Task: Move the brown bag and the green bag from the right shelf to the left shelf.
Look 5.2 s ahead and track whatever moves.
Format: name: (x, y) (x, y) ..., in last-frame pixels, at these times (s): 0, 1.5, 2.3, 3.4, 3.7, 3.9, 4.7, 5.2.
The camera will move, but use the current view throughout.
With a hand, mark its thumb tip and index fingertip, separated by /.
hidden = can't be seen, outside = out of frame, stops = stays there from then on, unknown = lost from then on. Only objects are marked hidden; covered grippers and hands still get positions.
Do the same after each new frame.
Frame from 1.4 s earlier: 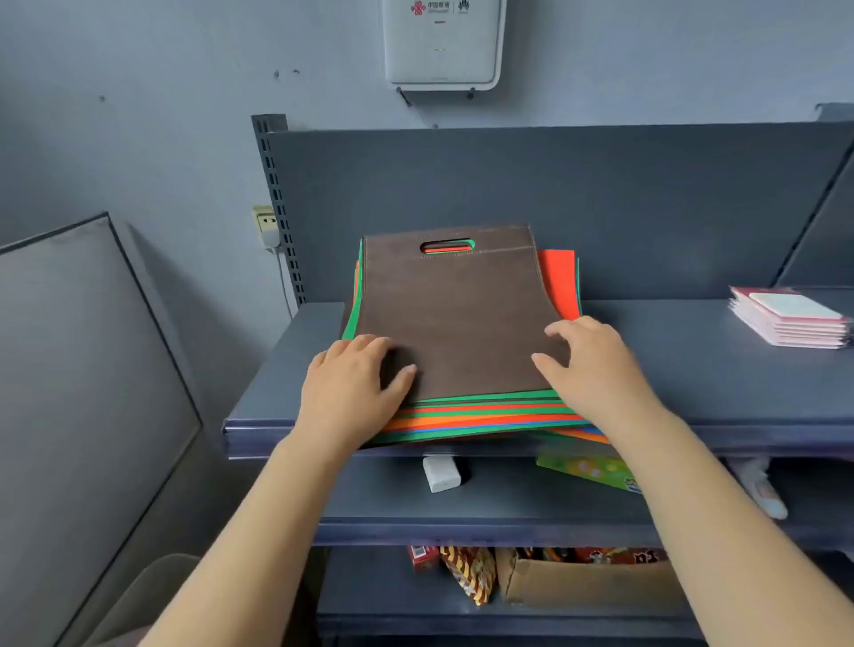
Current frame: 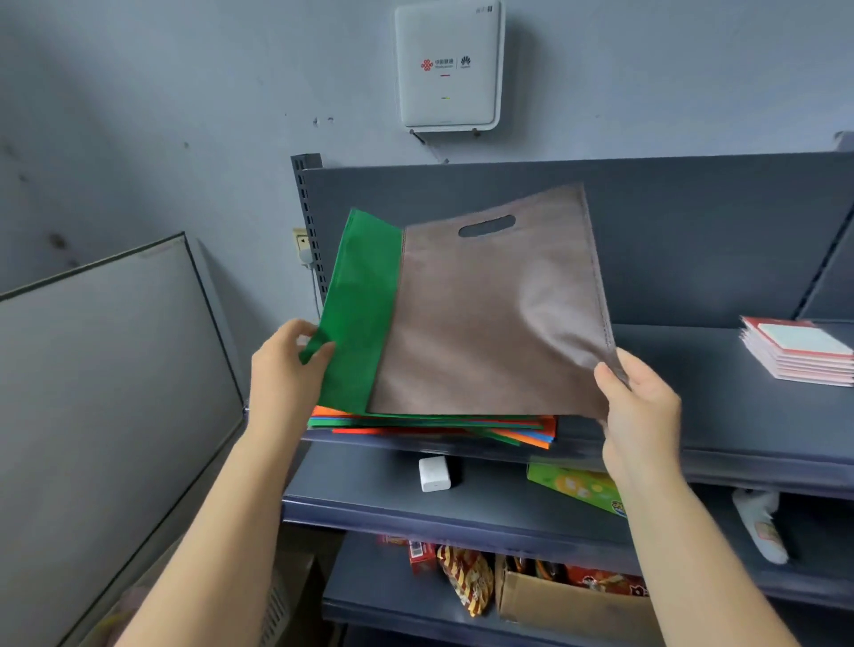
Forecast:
brown bag: (491, 310) hidden hidden outside stops
brown bag: hidden hidden hidden hidden hidden (257, 477) (257, 477) (421, 325)

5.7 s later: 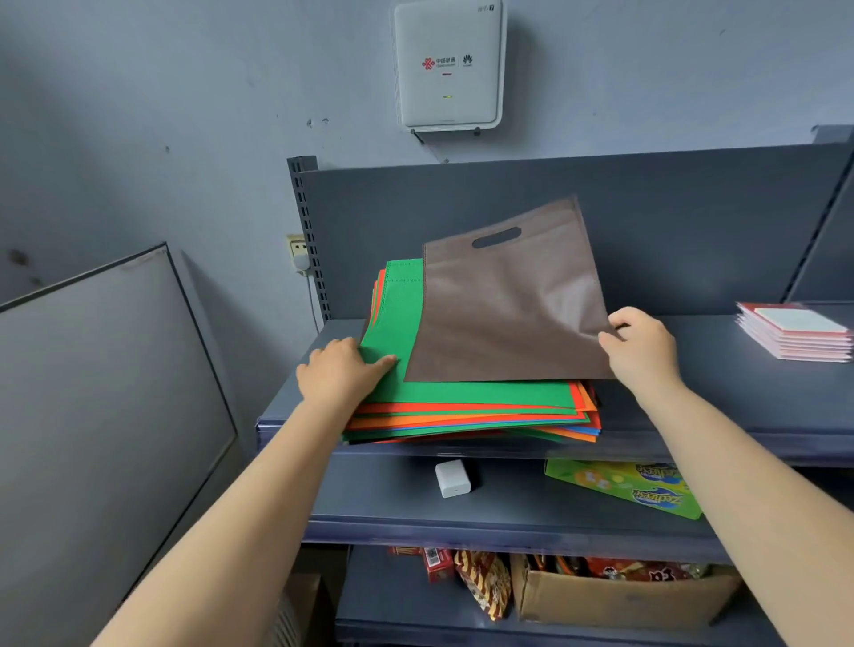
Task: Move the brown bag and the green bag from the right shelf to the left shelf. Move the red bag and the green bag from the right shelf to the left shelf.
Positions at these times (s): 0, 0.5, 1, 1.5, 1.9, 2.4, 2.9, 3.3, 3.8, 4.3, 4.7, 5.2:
brown bag: (510, 300) (519, 284) (352, 309) hidden hidden hidden hidden hidden hidden hidden hidden hidden
green bag: (398, 331) (382, 335) (95, 393) hidden hidden hidden hidden hidden hidden hidden hidden hidden
red bag: hidden (635, 407) (635, 407) (635, 407) (635, 407) (635, 407) (635, 407) (635, 407) (635, 407) (635, 407) (635, 407) (521, 329)
left hand: (392, 353)/(357, 360) (341, 336)/(333, 330) (11, 485)/(2, 486) unknown
right hand: (607, 332)/(602, 326) (611, 329)/(607, 304) (479, 346)/(474, 324) outside unknown

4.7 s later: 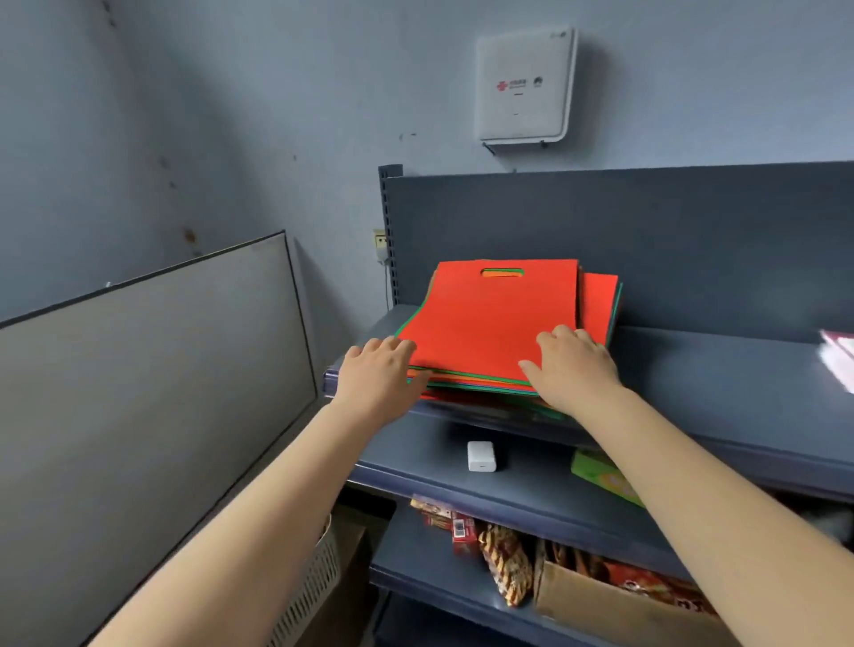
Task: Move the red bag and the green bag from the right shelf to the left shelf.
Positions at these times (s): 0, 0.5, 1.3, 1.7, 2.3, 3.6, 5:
red bag: (491, 317) (480, 289) (518, 307) (545, 312) (389, 345) hidden hidden
green bag: hidden (412, 322) (430, 324) (429, 331) (222, 385) hidden hidden
left hand: (427, 367)/(411, 344) (486, 354)/(477, 337) (414, 346)/(395, 355) (405, 351)/(398, 356) (161, 390)/(166, 370) unknown
right hand: (519, 354)/(541, 339) (566, 347)/(594, 366) (615, 351)/(614, 361) (641, 358)/(620, 343) (495, 384)/(492, 358) unknown

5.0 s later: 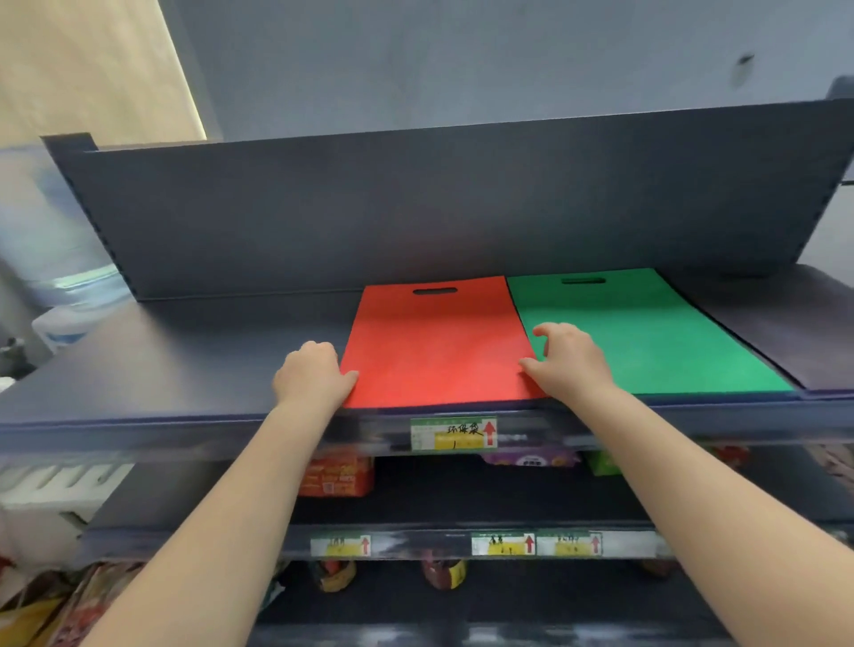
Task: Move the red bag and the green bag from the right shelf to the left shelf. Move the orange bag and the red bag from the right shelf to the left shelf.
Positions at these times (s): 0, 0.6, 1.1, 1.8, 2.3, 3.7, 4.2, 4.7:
red bag: (438, 341) (480, 347) stops
left hand: (352, 365)/(330, 358) (670, 295)/(648, 271) outside outside outside outside outside outside
right hand: (523, 352)/(533, 325) (798, 313)/(813, 279) outside unknown

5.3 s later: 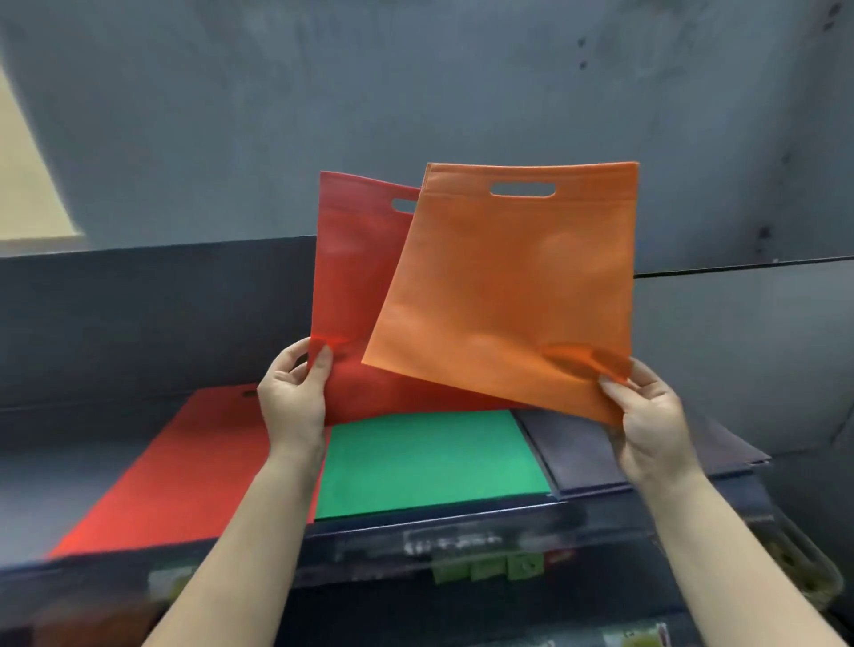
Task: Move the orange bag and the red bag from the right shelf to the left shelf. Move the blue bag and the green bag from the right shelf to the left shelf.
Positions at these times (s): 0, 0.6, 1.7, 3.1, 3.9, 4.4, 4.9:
orange bag: (514, 287) (293, 312) (25, 443) hidden hidden hidden hidden
red bag: (360, 293) (199, 456) (240, 451) stops
left hand: (327, 346)/(321, 338) (107, 441)/(104, 431) outside (556, 447)/(549, 395) outside outside outside
right hand: (597, 373)/(596, 350) (357, 385)/(346, 370) (58, 482)/(99, 427) (731, 530)/(777, 478) outside outside unknown

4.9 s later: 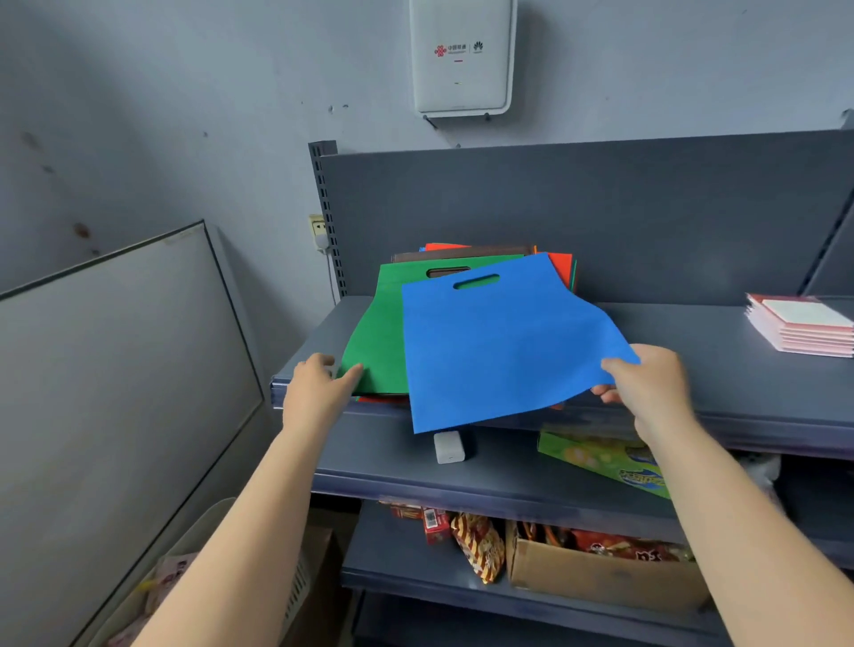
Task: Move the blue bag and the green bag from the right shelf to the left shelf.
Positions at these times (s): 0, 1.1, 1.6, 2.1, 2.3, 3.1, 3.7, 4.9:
blue bag: (507, 344) (430, 325) outside hidden hidden hidden hidden hidden
green bag: (380, 334) (283, 325) hidden hidden hidden hidden hidden hidden
left hand: (359, 363)/(334, 360) (251, 360)/(250, 337) unknown
right hand: (611, 361)/(601, 353) (529, 352)/(528, 324) (210, 442)/(193, 396) unknown

